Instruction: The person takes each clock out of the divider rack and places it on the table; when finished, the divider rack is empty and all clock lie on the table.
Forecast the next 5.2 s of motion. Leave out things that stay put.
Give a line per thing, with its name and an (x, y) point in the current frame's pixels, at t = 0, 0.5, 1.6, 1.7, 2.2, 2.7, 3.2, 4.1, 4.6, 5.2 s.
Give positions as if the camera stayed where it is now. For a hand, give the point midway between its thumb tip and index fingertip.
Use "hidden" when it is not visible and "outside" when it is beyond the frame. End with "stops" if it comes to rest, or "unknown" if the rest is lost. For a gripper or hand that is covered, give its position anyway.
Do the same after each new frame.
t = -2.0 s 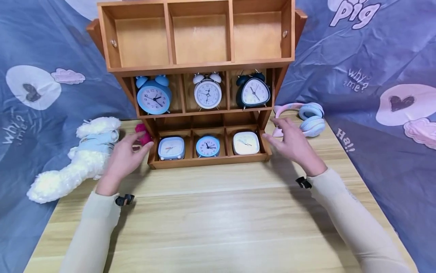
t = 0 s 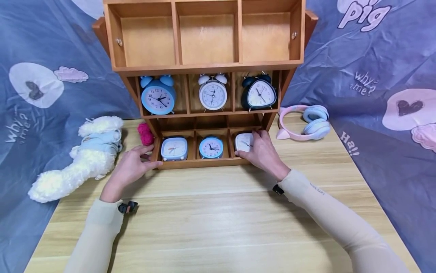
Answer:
white square alarm clock: (245, 144) (245, 143) (259, 137) (262, 137) (282, 137) (297, 143) (294, 149) (290, 152) stops
right hand: (248, 142) (250, 142) (264, 134) (268, 134) (288, 135) (304, 140) (300, 146) (293, 147) stops

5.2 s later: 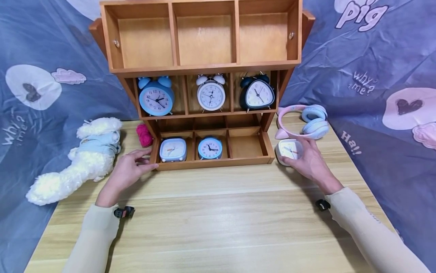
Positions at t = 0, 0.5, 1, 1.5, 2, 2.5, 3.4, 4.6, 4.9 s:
right hand: (292, 146) (292, 143) (267, 141) (237, 140) (219, 145) (211, 145) stops

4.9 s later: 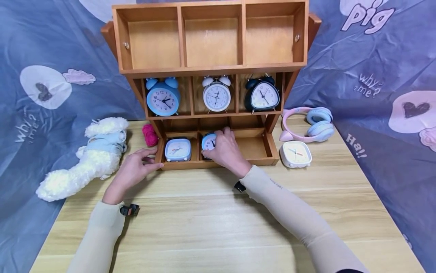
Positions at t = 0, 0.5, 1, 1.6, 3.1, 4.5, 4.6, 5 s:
small round blue alarm clock: (212, 143) (212, 141) (216, 143) (236, 151) (314, 152) (329, 157) stops
right hand: (213, 145) (213, 142) (217, 144) (237, 150) (319, 148) (336, 154) (335, 154) (333, 155)

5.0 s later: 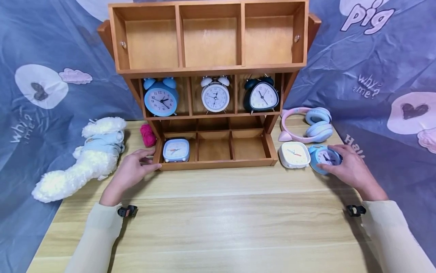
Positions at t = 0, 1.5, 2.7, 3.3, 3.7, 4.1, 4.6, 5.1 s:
right hand: (332, 156) (331, 154) (280, 147) (219, 153) (186, 149) (174, 147) stops

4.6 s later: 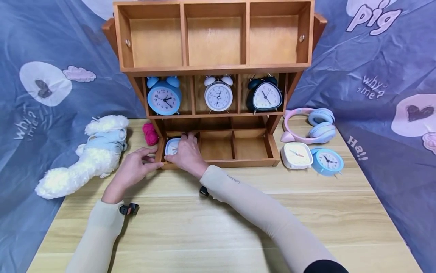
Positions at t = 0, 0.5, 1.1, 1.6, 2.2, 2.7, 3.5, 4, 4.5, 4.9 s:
light blue square alarm clock: (176, 149) (177, 149) (177, 147) (175, 142) (175, 145) (177, 162) (177, 182) stops
right hand: (176, 147) (175, 147) (176, 146) (174, 142) (175, 142) (178, 160) (177, 181) stops

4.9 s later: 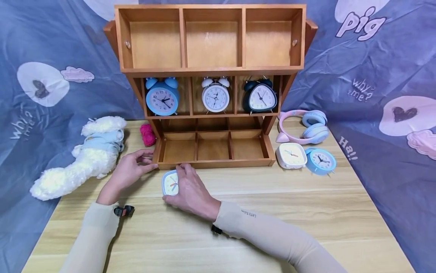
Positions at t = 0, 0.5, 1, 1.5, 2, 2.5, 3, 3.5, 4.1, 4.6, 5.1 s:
right hand: (173, 182) (172, 183) (175, 180) (203, 167) (254, 123) (275, 101) (272, 98) (265, 99) (263, 98) (263, 98) (266, 97)

